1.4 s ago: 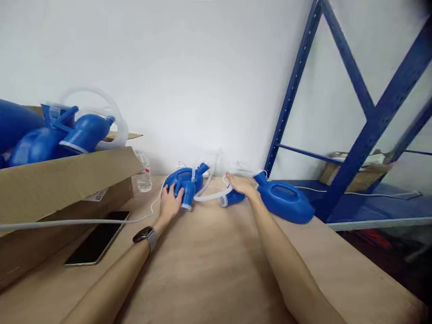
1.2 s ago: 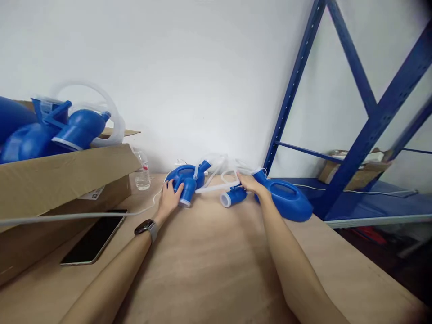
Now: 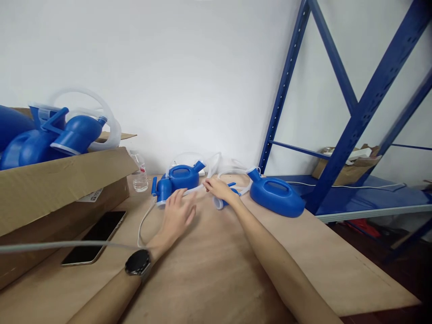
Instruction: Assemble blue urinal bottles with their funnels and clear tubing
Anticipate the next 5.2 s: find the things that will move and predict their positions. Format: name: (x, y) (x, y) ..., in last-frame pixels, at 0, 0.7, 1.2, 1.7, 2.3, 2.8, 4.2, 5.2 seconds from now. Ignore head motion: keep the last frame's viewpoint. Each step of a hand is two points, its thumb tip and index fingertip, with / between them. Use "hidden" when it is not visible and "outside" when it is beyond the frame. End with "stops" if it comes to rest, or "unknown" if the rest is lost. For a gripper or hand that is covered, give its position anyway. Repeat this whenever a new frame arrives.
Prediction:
blue urinal bottle: (278, 196) (265, 202) (240, 230) (267, 223) stops
blue funnel with handle: (225, 197) (225, 197) (202, 195) (200, 209) (192, 223) (195, 221) (201, 211) (202, 213)
blue funnel with handle: (163, 190) (140, 200) stops
clear corrugated tube: (200, 186) (150, 171) stops
translucent funnel lid: (218, 202) (218, 202) hidden hidden (179, 233) (181, 228) (180, 231) (180, 231)
white funnel rim ring: hidden hidden hidden hidden hidden hidden (187, 212) (177, 211)
translucent funnel lid: (161, 203) (139, 208) (136, 206) stops
left hand: (190, 206)/(193, 196) (175, 198)/(173, 184) (195, 207)/(193, 186) (194, 219)/(194, 200) (187, 211)/(186, 215) (180, 208)/(183, 213) (190, 219)/(189, 220) (184, 213)/(180, 212)
right hand: (204, 182)/(206, 189) (232, 189)/(232, 174) (213, 200)/(210, 183) (206, 214)/(202, 193) (189, 237)/(196, 205) (191, 234)/(197, 202) (196, 222)/(205, 196) (199, 223)/(208, 195)

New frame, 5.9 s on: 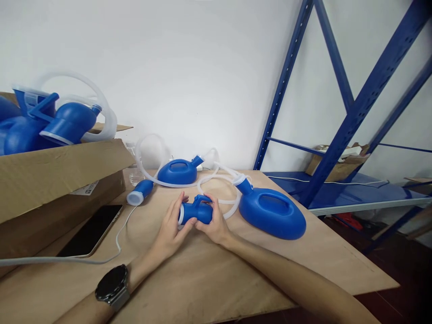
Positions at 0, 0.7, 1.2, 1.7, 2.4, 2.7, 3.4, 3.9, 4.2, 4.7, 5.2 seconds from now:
blue urinal bottle: (272, 212) (272, 212) (272, 212) (274, 213) (248, 218) stops
blue funnel with handle: (196, 212) (202, 216) (205, 202) (205, 207) (205, 207) (203, 208) (206, 213) stops
clear corrugated tube: (219, 188) (219, 188) (219, 188) (219, 188) (219, 188) (219, 188) (204, 171) (233, 180) stops
translucent funnel lid: (180, 224) (180, 224) (180, 224) (168, 205) (155, 211) stops
white funnel rim ring: (182, 213) (190, 219) (193, 204) (188, 216) stops
white bottle neck ring: hidden hidden hidden hidden hidden hidden (217, 191) (218, 189) (220, 190) (223, 190) (180, 201)
left hand: (192, 217)/(185, 191) (196, 229)/(196, 195) (192, 226)/(191, 201) (168, 208)/(172, 201) (192, 222)/(197, 202) (192, 208)/(196, 195) (207, 171)/(212, 175) (216, 188)/(211, 188) (230, 193)/(215, 201) (229, 187)/(210, 197) (192, 200)/(177, 213)
right hand: (191, 222)/(202, 195) (197, 221)/(203, 196) (202, 209)/(209, 185) (233, 183)/(236, 173) (234, 188)/(225, 182) (229, 183)/(227, 177) (225, 183)/(231, 170) (226, 186)/(225, 186) (225, 188)/(222, 186) (223, 187)/(225, 192) (223, 187)/(224, 194)

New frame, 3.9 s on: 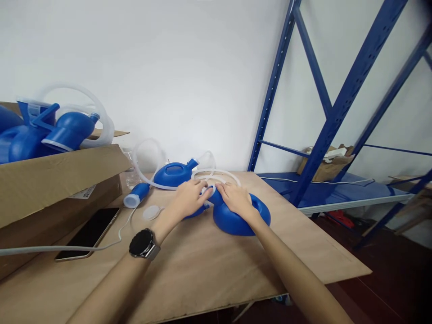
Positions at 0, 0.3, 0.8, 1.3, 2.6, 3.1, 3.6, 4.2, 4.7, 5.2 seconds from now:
blue urinal bottle: (240, 214) (239, 215) (237, 216) (237, 215) (236, 231) (236, 233) (237, 229) (238, 232) (250, 215) (249, 205)
blue funnel with handle: (196, 211) (196, 211) (196, 211) (196, 211) (196, 211) (196, 211) (196, 211) (196, 211) (198, 207) (187, 203)
white funnel rim ring: (180, 213) (180, 213) (180, 213) (180, 213) (180, 213) (180, 213) (180, 213) hidden hidden (175, 204)
white bottle neck ring: (211, 190) (213, 191) (214, 190) (174, 203) (203, 199) (200, 204) (203, 204) (205, 204) (221, 195) (222, 191)
left hand: (208, 189)/(204, 189) (221, 194)/(207, 201) (220, 188)/(202, 198) (185, 200)/(171, 213) (207, 208)/(206, 192) (204, 201)/(203, 192) (204, 184)/(212, 194) (206, 188)/(210, 197) (197, 193)/(193, 188) (189, 205)/(182, 188)
right hand: (218, 187)/(217, 187) (217, 189)/(215, 187) (215, 188)/(218, 193) (215, 188)/(217, 194) (204, 220)/(204, 204) (205, 220)/(205, 204) (207, 221)/(206, 203) (206, 221)/(203, 196) (225, 210)/(223, 196) (195, 222)/(191, 193)

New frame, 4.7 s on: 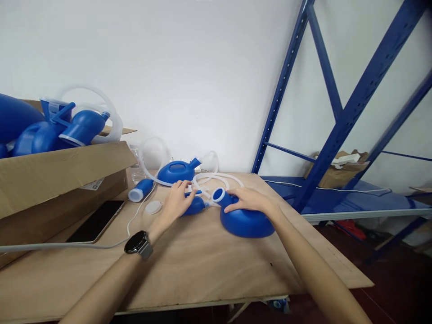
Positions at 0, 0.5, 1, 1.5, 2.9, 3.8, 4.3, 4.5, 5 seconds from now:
blue urinal bottle: (247, 217) (246, 207) stops
blue funnel with handle: (194, 204) (184, 200) (190, 202) (187, 205) (181, 213) (184, 218) (182, 219) stops
translucent funnel lid: (153, 207) (153, 207) (160, 201) (164, 197) (171, 220) (177, 227) (176, 230) (177, 230) (177, 234)
white funnel rim ring: hidden (174, 200) (181, 205) (178, 208) (174, 220) (179, 227) (179, 229) stops
left hand: (197, 191)/(194, 187) (189, 203)/(183, 186) (169, 198)/(170, 194) (168, 196)/(171, 192) (182, 200)/(178, 209) (185, 207)/(181, 210) (186, 209)/(183, 216) (186, 209)/(183, 218) (186, 210)/(181, 219)
right hand: (223, 211)/(223, 196) (194, 219)/(190, 191) (196, 211)/(195, 192) (192, 215)/(196, 193) (187, 224)/(188, 201) (186, 208)/(184, 210) (187, 208)/(185, 209) (187, 209)/(185, 209) (188, 212)/(187, 213)

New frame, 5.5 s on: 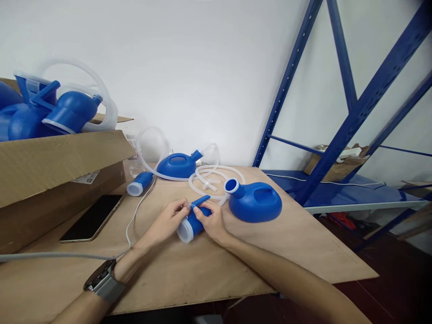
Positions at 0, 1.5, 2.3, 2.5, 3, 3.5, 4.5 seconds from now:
blue funnel with handle: (192, 223) (163, 195) stops
clear corrugated tube: (216, 179) hidden (210, 181) (208, 180) (206, 180) (208, 183) (212, 185)
translucent funnel lid: (185, 231) hidden hidden hidden (149, 196) stops
white bottle neck ring: (232, 185) (223, 183) (222, 183) (226, 183) hidden hidden hidden
right hand: (193, 207)/(193, 211) (223, 194)/(228, 184) (223, 194)/(228, 185) (223, 195)/(228, 183) (222, 195)/(228, 183) (222, 196)/(227, 184) (235, 185)/(233, 187)

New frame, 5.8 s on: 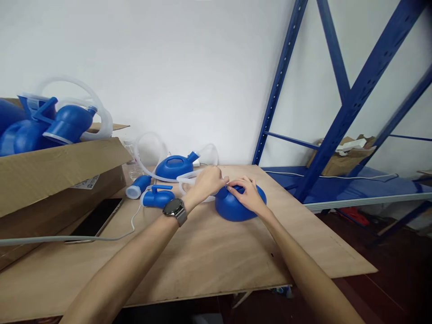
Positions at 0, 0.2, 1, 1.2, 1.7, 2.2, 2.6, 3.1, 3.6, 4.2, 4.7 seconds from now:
blue urinal bottle: (240, 202) (248, 197) (243, 181) (243, 181) (243, 181) (247, 181) (256, 178) (249, 177) stops
blue funnel with handle: (157, 198) (157, 198) (174, 194) (177, 194) (202, 187) (214, 182) (228, 180) (217, 183) stops
blue funnel with handle: (138, 186) (138, 186) (138, 186) (138, 186) (138, 186) (140, 185) (134, 178) (160, 196) (169, 195) (188, 204) (206, 187)
clear corrugated tube: (189, 184) (203, 187) (197, 162) stops
clear corrugated tube: (149, 158) (149, 158) (149, 158) (149, 158) (149, 158) (149, 158) (149, 162) (176, 171) (180, 169) (188, 169) (203, 161)
translucent funnel lid: (142, 199) (147, 199) (161, 199) (164, 199) (194, 193) (210, 187) (226, 185) (220, 187) stops
white funnel rim ring: hidden hidden hidden hidden (188, 193) (207, 187) (223, 184) (202, 188) stops
translucent funnel lid: (133, 192) (133, 192) (133, 192) (133, 192) (133, 192) (134, 191) (127, 183) (159, 199) (153, 192) (164, 204) (153, 196)
left hand: (226, 177)/(221, 178) (204, 168)/(204, 162) unknown
right hand: (227, 186)/(227, 189) (235, 181)/(235, 183) (227, 177)/(225, 170) (205, 206)/(200, 191) (203, 203)/(198, 187) (222, 185)/(221, 174) (238, 181)/(235, 172) (196, 206)/(194, 184) (183, 206)/(186, 182) (181, 219)/(186, 192) (197, 195)/(207, 176)

